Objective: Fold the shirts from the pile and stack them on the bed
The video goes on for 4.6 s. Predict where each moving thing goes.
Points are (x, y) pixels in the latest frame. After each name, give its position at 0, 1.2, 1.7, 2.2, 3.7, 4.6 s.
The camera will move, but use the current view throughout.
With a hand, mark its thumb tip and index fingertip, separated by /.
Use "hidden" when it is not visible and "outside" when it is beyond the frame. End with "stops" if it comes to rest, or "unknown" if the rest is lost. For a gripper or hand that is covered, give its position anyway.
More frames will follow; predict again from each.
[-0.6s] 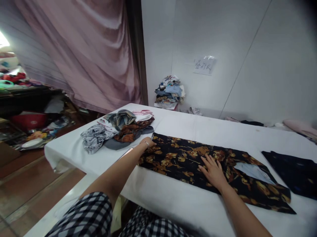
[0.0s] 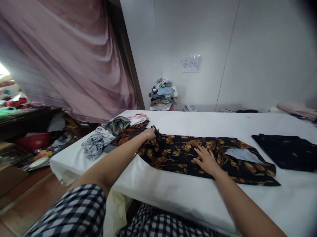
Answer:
black shirt with gold floral print: (201, 157) (183, 154) (182, 153) (188, 154) (196, 156) (196, 156)
left hand: (159, 136)/(156, 134) (156, 144)/(154, 144) (157, 145)/(155, 144) (158, 146)/(155, 144) (185, 151)/(183, 144) (200, 140)/(200, 131)
right hand: (195, 158)/(194, 149) (195, 157)/(190, 154) (189, 150)/(190, 144) (163, 151)/(167, 141) (196, 152)/(200, 142) (203, 164)/(200, 166)

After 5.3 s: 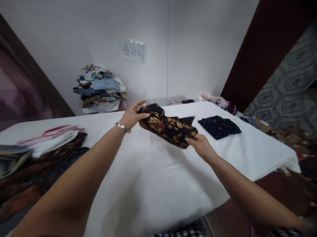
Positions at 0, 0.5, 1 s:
black shirt with gold floral print: (167, 126) (160, 168) (160, 168)
left hand: (151, 116)/(146, 103) (137, 197)/(132, 172) (140, 169)/(139, 166)
right hand: (185, 139)/(183, 138) (188, 181)/(180, 178) unknown

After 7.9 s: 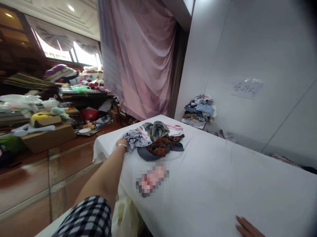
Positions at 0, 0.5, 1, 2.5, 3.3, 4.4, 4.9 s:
black and white newspaper print shirt: (149, 148) (170, 158) (196, 171) (200, 169) (197, 171) (240, 178) (239, 183)

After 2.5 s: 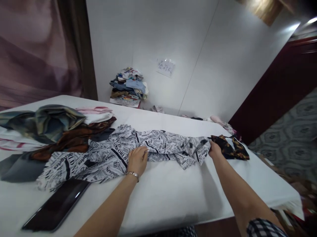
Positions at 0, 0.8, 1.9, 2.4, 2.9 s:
black and white newspaper print shirt: (139, 148) (136, 152) (168, 139) (167, 143) (163, 144)
left hand: (147, 152)/(149, 151) (143, 157)/(141, 148) unknown
right hand: (208, 138)/(209, 140) (200, 150)/(196, 148) (212, 135)/(209, 134) (203, 165)/(198, 160) (196, 166)/(191, 164)

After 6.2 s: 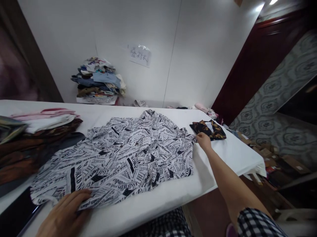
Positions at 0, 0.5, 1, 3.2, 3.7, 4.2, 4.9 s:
black and white newspaper print shirt: (129, 158) (130, 158) (130, 158) (127, 145) (136, 141) (140, 140) (146, 144)
right hand: (194, 138)/(194, 139) (192, 138)/(192, 141) (196, 136)/(194, 137) (196, 100)/(190, 102) (169, 124)/(169, 123) (186, 140)/(186, 142) (192, 147)/(193, 147)

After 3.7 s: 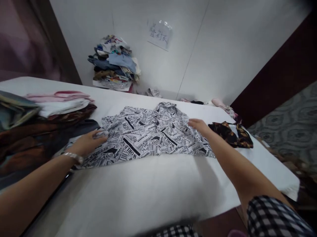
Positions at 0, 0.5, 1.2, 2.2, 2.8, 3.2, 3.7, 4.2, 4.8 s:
black and white newspaper print shirt: (149, 136) (155, 137) (161, 143) (155, 141) (162, 141) (168, 143) (168, 140) (168, 137) (176, 164)
right hand: (188, 123)/(188, 121) (206, 144)/(205, 145) (212, 153)/(211, 152) (213, 151)/(210, 150) (189, 160)/(185, 150) stops

